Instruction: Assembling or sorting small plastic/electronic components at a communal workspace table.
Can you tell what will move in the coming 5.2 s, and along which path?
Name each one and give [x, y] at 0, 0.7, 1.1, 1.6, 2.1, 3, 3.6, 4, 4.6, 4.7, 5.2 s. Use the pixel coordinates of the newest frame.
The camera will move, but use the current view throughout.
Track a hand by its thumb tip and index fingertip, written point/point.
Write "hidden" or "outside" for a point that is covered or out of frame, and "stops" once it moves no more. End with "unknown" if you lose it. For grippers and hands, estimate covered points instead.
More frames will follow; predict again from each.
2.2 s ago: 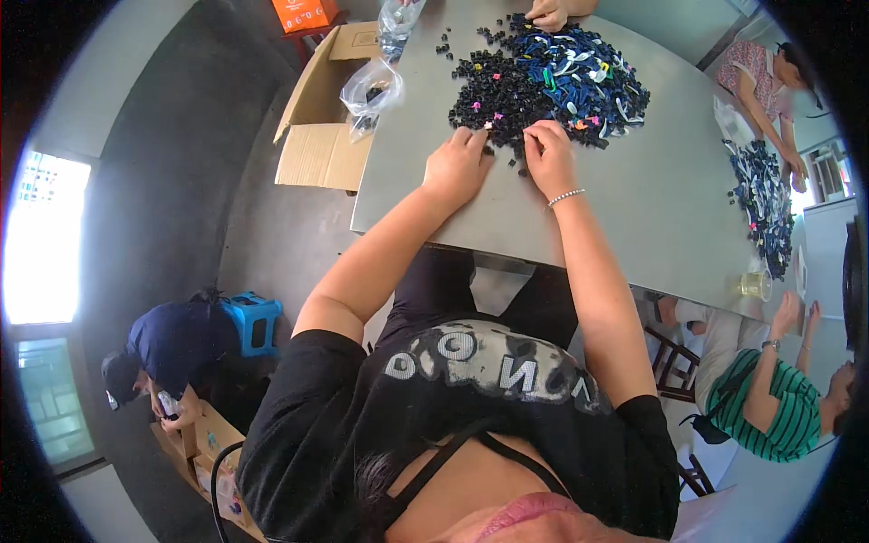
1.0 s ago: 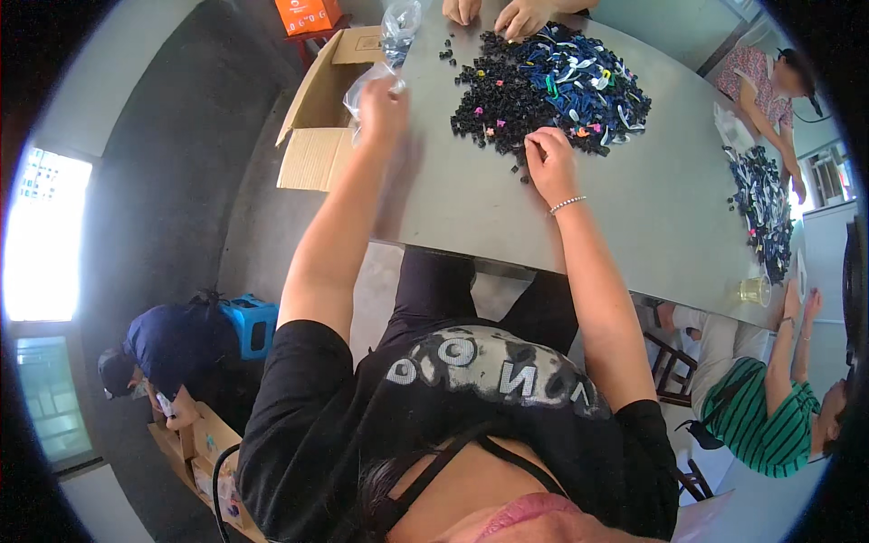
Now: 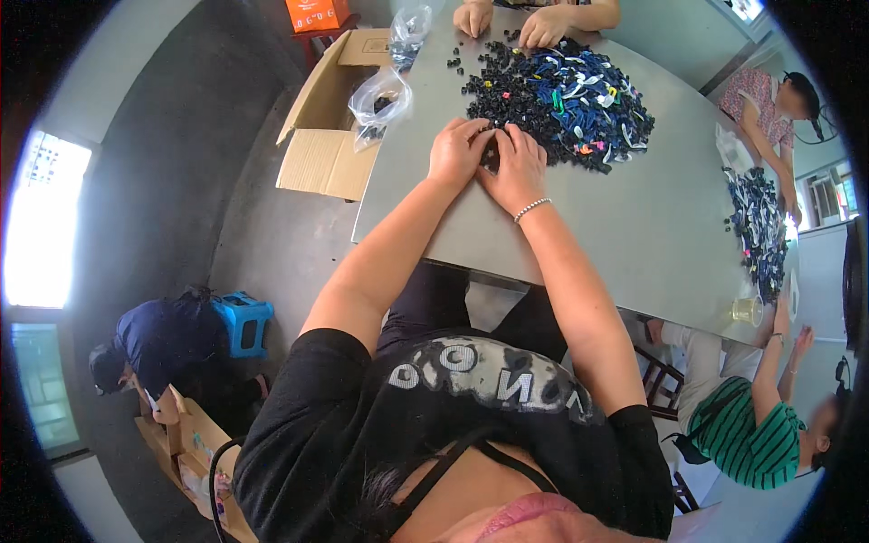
left hand: [488, 132]/[485, 122] [394, 69]/[387, 70] [432, 97]/[432, 89] [485, 143]/[481, 133] [462, 126]/[461, 118] [474, 163]/[475, 146] [404, 94]/[397, 84] [475, 151]/[475, 132] [483, 156]/[479, 146] [483, 155]/[480, 146] [478, 150]/[477, 138]

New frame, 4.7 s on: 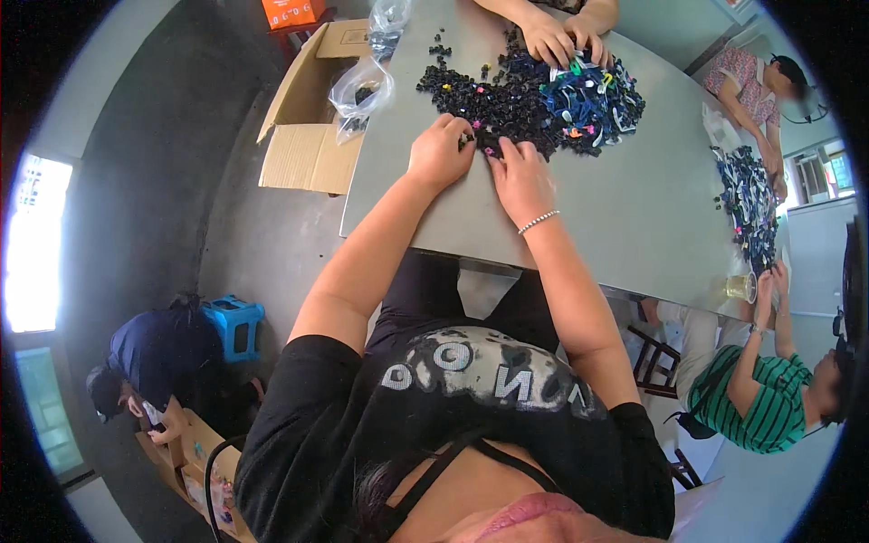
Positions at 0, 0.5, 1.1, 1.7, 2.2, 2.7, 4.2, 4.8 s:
left hand: [471, 143]/[468, 133] [465, 138]/[464, 125] [426, 104]/[417, 98] [472, 148]/[476, 126] [476, 150]/[473, 137] [484, 155]/[483, 131] [479, 155]/[482, 144] [488, 172]/[485, 166]
right hand: [494, 161]/[502, 143] [478, 141]/[479, 130] [483, 141]/[478, 129] [484, 141]/[483, 128] [502, 145]/[500, 134] [504, 121]/[507, 116] [490, 140]/[499, 131] [493, 145]/[503, 138]

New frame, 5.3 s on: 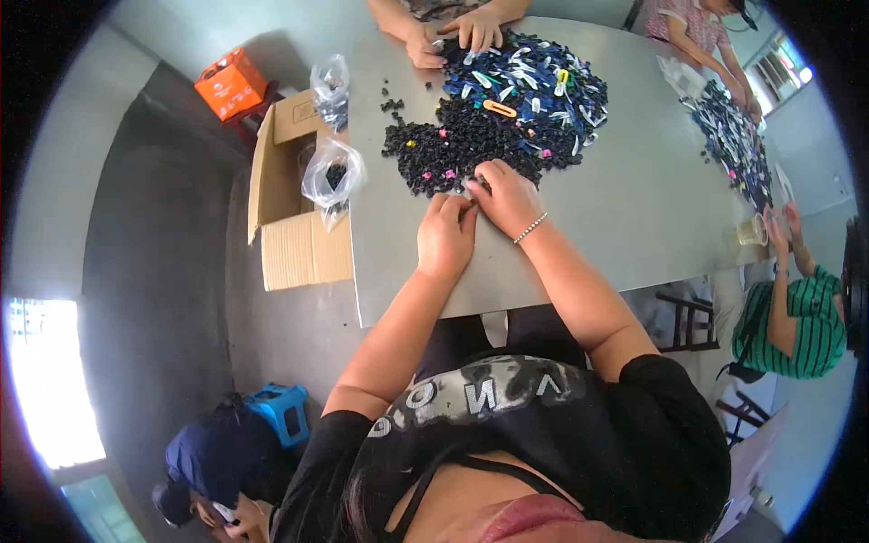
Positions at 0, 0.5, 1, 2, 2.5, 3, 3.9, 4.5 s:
small pale gray clip: [464, 194] [456, 192] [455, 193] [358, 155] hidden hidden hidden hidden
left hand: [471, 210]/[464, 207] [455, 203]/[449, 199] [454, 210]/[451, 202] [363, 156]/[357, 146] [443, 158]/[430, 149] [428, 152]/[420, 142] [400, 158]/[391, 153] [416, 162]/[413, 163]
right hand: [472, 183]/[480, 177] [464, 189]/[469, 186] [460, 190]/[467, 188] [467, 190]/[473, 181] [462, 193]/[467, 169] [470, 180]/[470, 174] [469, 182]/[471, 177] [484, 160]/[485, 154]

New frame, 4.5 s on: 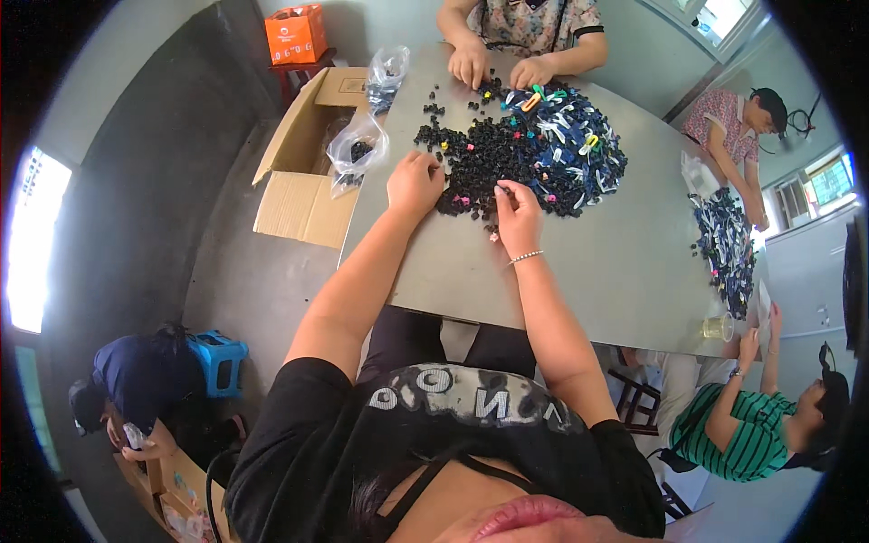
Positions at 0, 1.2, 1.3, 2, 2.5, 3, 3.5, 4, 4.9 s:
left hand: [437, 168]/[434, 168] [471, 173]/[464, 174] [477, 171]/[470, 173] [464, 112]/[453, 110] [434, 121]/[426, 115] [426, 122]/[420, 108] [444, 142]/[437, 131] [486, 168]/[475, 147] [481, 192]/[476, 159]
right hand: [498, 187]/[501, 182] [468, 207]/[474, 194] [474, 205]/[481, 194] [471, 203]/[477, 193] [475, 203]/[478, 194] [472, 198]/[474, 190] [472, 199]/[474, 190] [478, 197]/[480, 185] [485, 186]/[490, 170]

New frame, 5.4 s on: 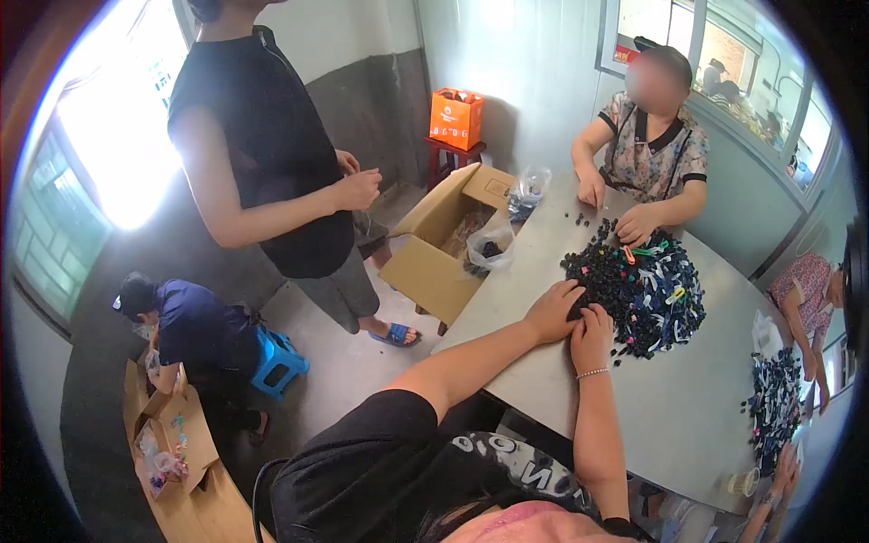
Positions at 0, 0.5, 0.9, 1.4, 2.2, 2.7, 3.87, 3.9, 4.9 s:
left hand: [577, 320]/[581, 288] [577, 320]/[581, 289] [570, 308]/[574, 284] [572, 311]/[575, 286] [571, 301]/[572, 295] [568, 289]/[570, 284] [483, 254]/[476, 245] [481, 249]/[475, 241] [482, 244]/[480, 235]
right hand: [583, 322]/[585, 310] [580, 328]/[582, 309] [567, 329]/[576, 305] [572, 327]/[578, 307] [580, 319]/[582, 313] [562, 324]/[566, 316] stops

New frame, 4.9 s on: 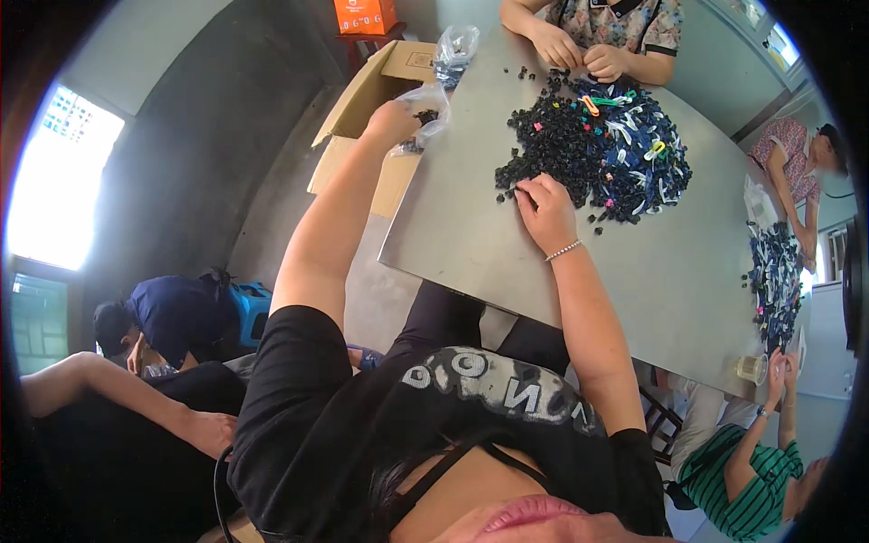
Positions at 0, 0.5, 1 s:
left hand: [417, 122]/[414, 114] [426, 133]/[430, 123] [423, 138]/[421, 138]

